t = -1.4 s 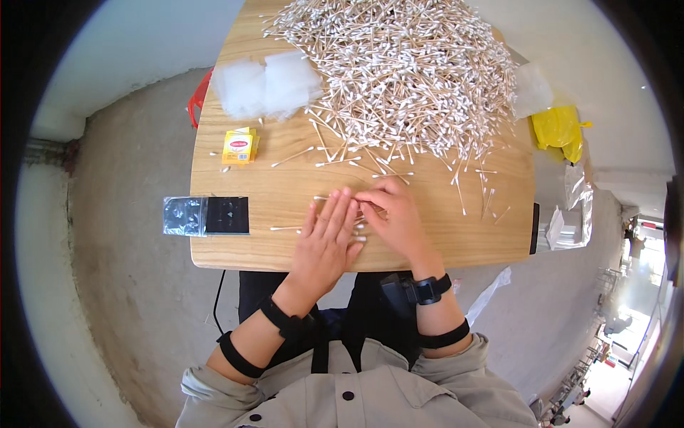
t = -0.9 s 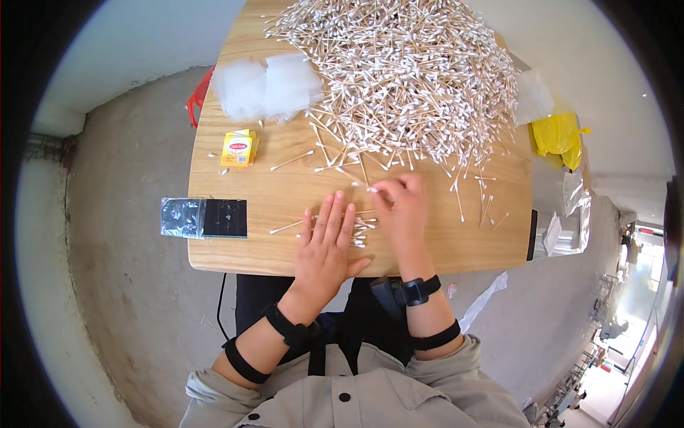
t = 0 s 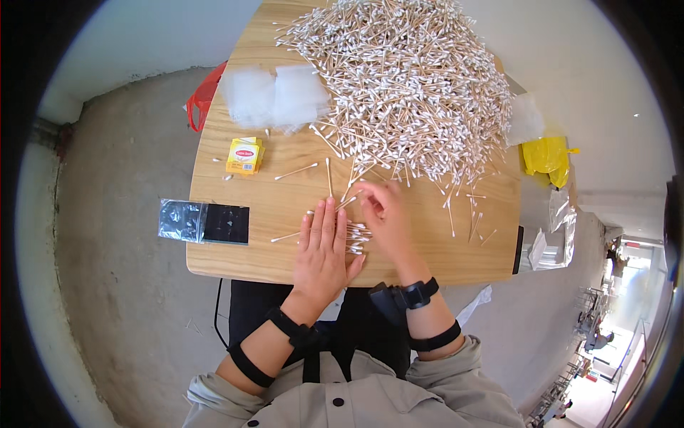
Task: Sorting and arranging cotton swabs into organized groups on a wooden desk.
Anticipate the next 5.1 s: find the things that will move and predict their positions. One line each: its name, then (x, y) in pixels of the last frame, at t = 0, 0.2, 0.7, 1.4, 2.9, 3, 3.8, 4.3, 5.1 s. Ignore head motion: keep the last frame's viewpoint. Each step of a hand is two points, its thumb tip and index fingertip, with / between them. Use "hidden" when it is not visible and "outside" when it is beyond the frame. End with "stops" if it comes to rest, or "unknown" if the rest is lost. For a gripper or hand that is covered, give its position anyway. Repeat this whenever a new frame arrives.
wooden cotton swab: hidden hidden hidden hidden hidden hidden (375, 244) (375, 244) (388, 211)
left hand: (362, 255)/(341, 210) (362, 255)/(342, 209) (357, 260)/(344, 214) (361, 267)/(350, 206) (360, 259)/(344, 211) (359, 258)/(343, 214) (360, 272)/(344, 209) (358, 266)/(344, 199) (354, 276)/(343, 214)
right hand: (360, 202)/(357, 187) (369, 183)/(363, 166) (319, 177)/(321, 163) (388, 216)/(391, 201) (346, 196)/(345, 188) (338, 195)/(338, 187) (379, 199)/(372, 193) (395, 230)/(399, 218) (395, 223)/(399, 219)

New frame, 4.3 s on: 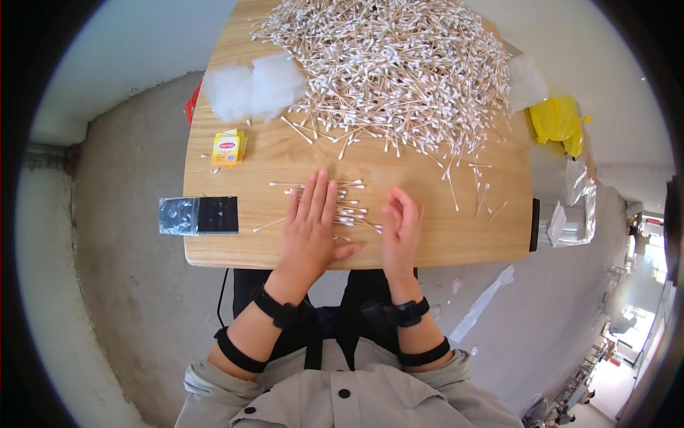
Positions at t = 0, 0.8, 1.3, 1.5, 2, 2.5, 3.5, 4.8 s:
wooden cotton swab: (366, 223) (378, 188) (331, 183) hidden hidden hidden hidden hidden
wooden cotton swab: hidden hidden (307, 254) (307, 254) (320, 244) hidden hidden hidden
left hand: (354, 249)/(330, 180) (350, 259)/(331, 196) (266, 239)/(260, 225) (259, 232)/(256, 226) (316, 250)/(316, 239) (355, 255)/(332, 193) (359, 251)/(344, 185) (350, 251)/(333, 179)
right hand: (387, 208)/(391, 194) (388, 200)/(393, 196) (350, 196)/(349, 189) (331, 247)/(335, 238) (352, 226)/(355, 220) (385, 216)/(383, 204) (378, 215)/(376, 204) (379, 187)/(369, 169)

